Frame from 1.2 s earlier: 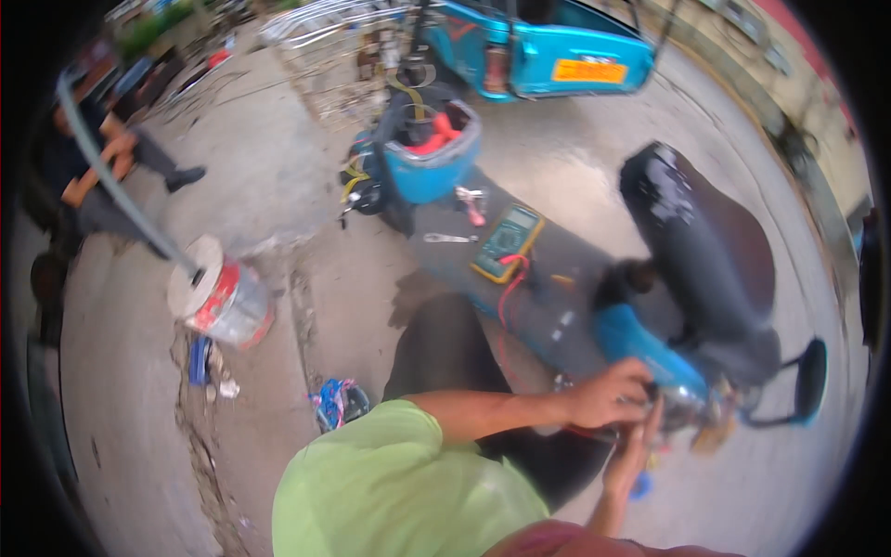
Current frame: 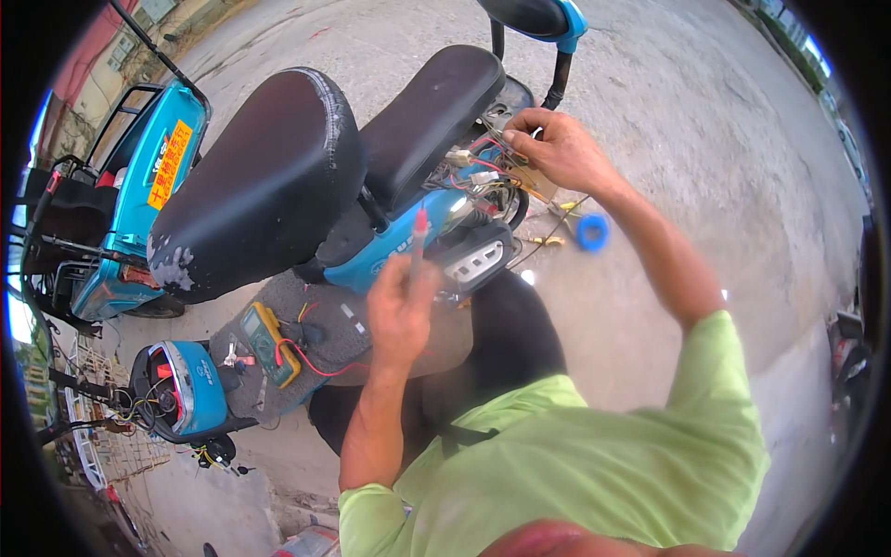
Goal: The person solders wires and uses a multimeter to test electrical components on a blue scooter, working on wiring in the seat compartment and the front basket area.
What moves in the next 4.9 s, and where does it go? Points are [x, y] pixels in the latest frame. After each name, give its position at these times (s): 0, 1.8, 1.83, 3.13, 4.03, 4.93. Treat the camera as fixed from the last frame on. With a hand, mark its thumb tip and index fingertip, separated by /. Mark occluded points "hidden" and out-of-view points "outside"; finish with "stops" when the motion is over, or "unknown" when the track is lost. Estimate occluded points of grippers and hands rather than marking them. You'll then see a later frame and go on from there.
red and grey multimeter probe: [419, 244] [436, 152] [436, 152] [451, 157] stops
black multimeter probe: [517, 146] [476, 129] [476, 129] [484, 142] [474, 148] [474, 148]
left hand: [426, 267]/[430, 275] [445, 177]/[457, 173] stops
right hand: [510, 135]/[512, 134] [470, 144]/[479, 140] [471, 144]/[480, 140] [491, 144]/[471, 139] stops

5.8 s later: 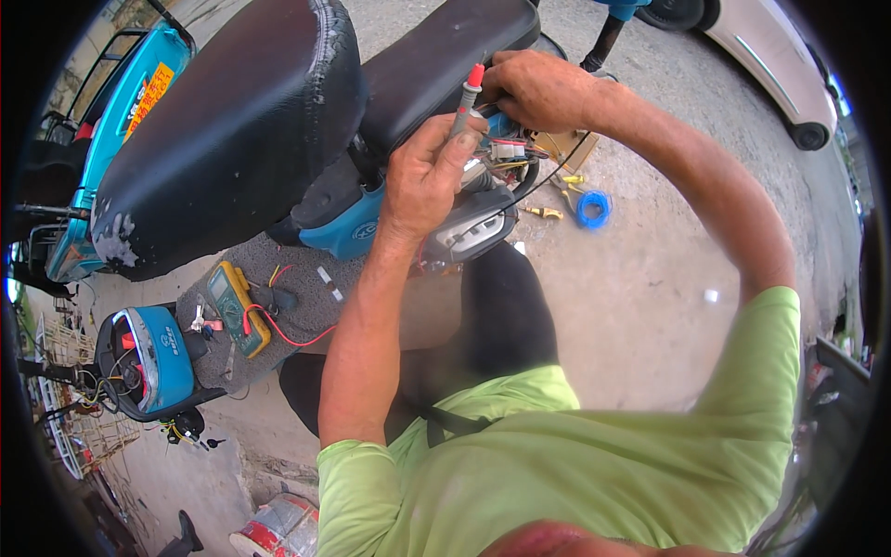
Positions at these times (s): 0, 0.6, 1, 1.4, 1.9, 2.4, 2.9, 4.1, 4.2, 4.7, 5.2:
red and grey multimeter probe: [466, 104] [460, 166] [244, 396] [201, 480] [188, 458] [173, 425] [169, 425] [163, 428] [160, 437] [125, 446] [108, 433]
left hand: [468, 133]/[480, 129] [467, 197]/[460, 181] [261, 411]/[250, 386] [206, 484]/[202, 465] [192, 461]/[183, 455] [173, 429]/[169, 419] [170, 428]/[165, 420] [161, 428]/[151, 421] [157, 436]/[147, 427] [122, 449]/[113, 446] [102, 429]/[104, 408]
right hand: [506, 100]/[493, 98] [511, 87]/[503, 86] [526, 80]/[517, 79] [533, 76]/[521, 74] [537, 76]/[522, 71] [533, 73]/[511, 72] [540, 73]/[521, 69] [545, 71]/[530, 68] [546, 72]/[530, 69] [545, 81]/[514, 68] [539, 80]/[521, 77]

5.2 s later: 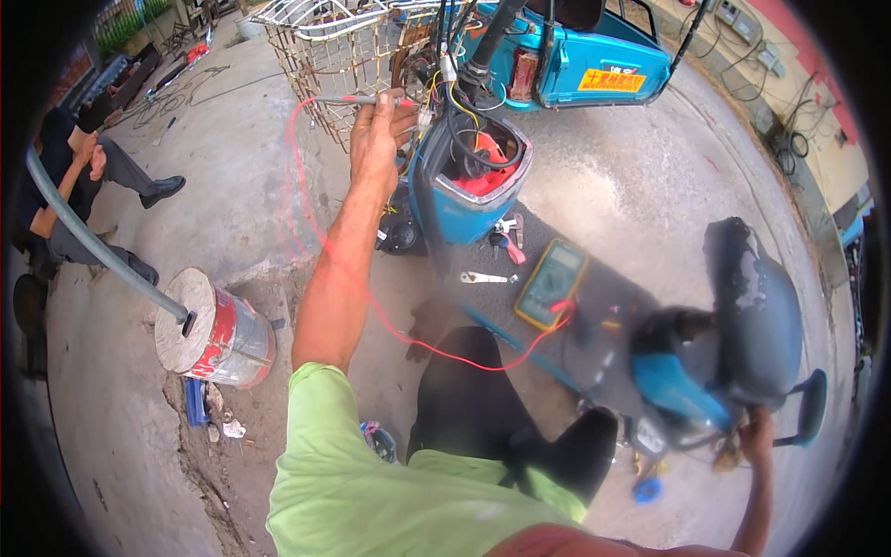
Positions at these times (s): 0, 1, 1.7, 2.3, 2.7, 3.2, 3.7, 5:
red and grey multimeter probe: [366, 100] [370, 104] [382, 83] [369, 83] [369, 76] [371, 75] [382, 74] [393, 61]
left hand: [382, 94]/[398, 96] [375, 97]/[401, 99] [397, 81]/[413, 93] [375, 75]/[404, 86] [373, 68]/[400, 80] [390, 70]/[405, 86] [401, 77]/[404, 99] [416, 84]/[398, 102]

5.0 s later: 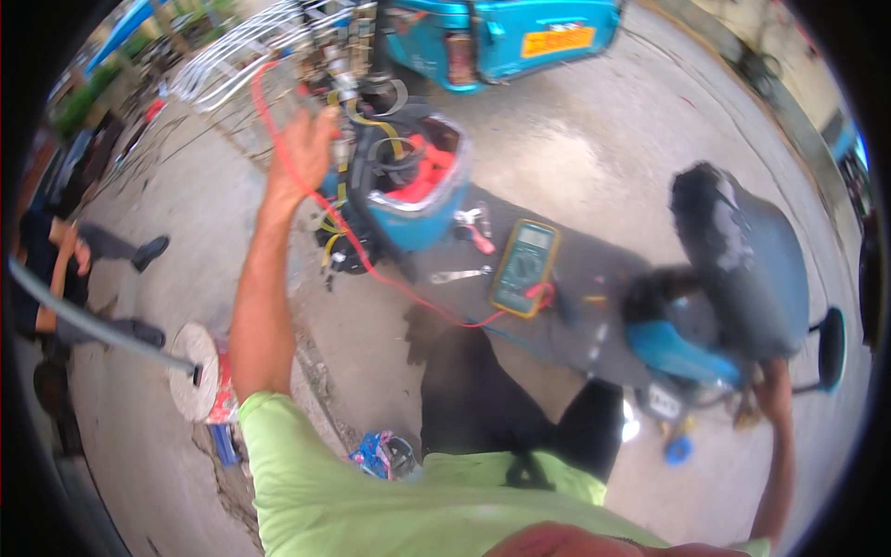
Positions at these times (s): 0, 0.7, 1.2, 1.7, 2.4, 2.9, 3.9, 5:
red and grey multimeter probe: [306, 95] [281, 133] [270, 122] [267, 115] [273, 121] [259, 125] stops
left hand: [331, 111]/[324, 131] [293, 107]/[298, 115] [290, 100]/[292, 111] stops

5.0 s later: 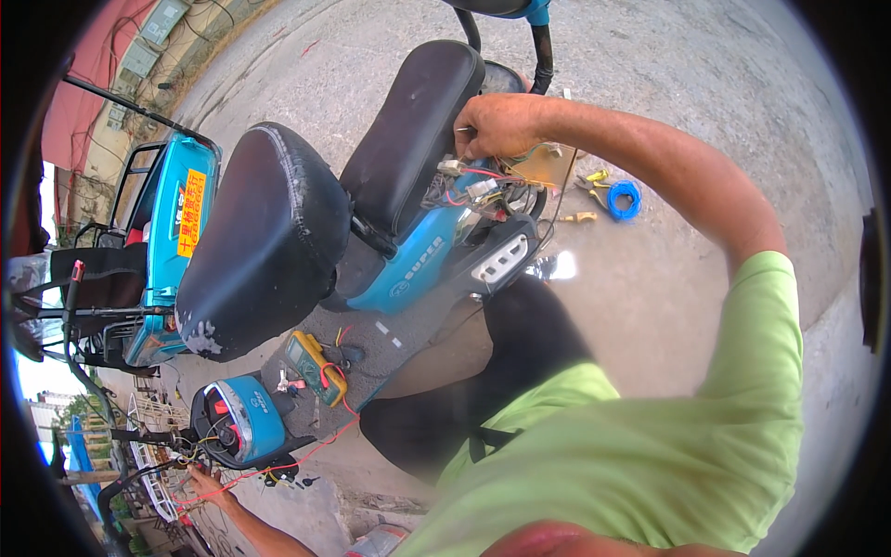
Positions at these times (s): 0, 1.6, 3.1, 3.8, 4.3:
red and grey multimeter probe: [196, 486] [195, 484] [356, 383] [416, 191] [413, 178]
black multimeter probe: [468, 132] hidden [521, 175] [521, 204] [529, 131]
left hand: [186, 464]/[194, 464] [193, 473]/[196, 467] [376, 347]/[381, 341] [444, 179]/[437, 154] [449, 181]/[442, 166]
right hand: [474, 158]/[469, 155] [493, 126]/[496, 129] [515, 188]/[508, 169] [513, 209]/[511, 196] [531, 154]/[492, 116]

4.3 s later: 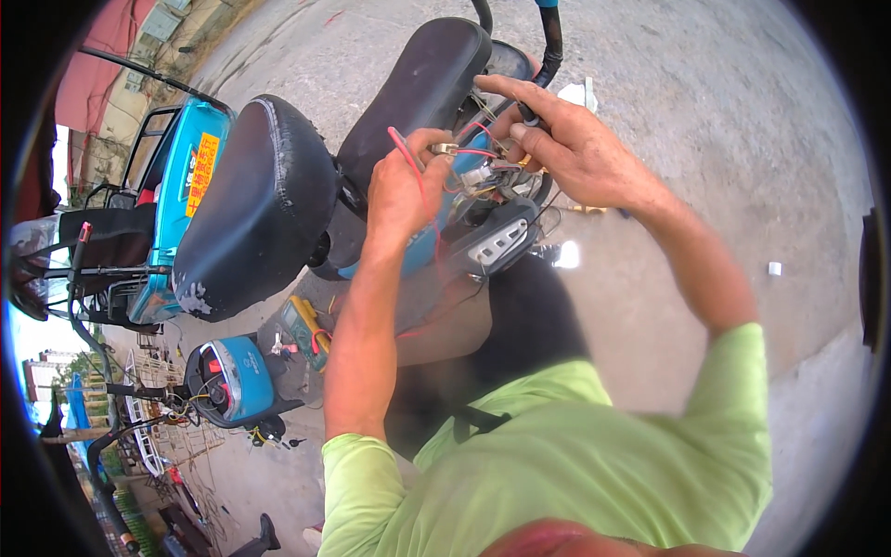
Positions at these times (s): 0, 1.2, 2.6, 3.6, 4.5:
red and grey multimeter probe: [411, 153] [386, 158] [400, 182] [383, 332] [231, 426]
black multimeter probe: [528, 114] [464, 136] hidden hidden hidden
white connector with yellow and black wires: hidden hidden hidden [188, 437] [197, 419]
left hand: [446, 159]/[443, 143] [442, 155]/[440, 144] [443, 164]/[443, 153] [398, 336]/[391, 331] [236, 427]/[233, 420]
right hand: [527, 138]/[490, 96] [498, 144]/[480, 135] [484, 159]/[452, 159] [377, 345]/[344, 321] [235, 425]/[231, 417]

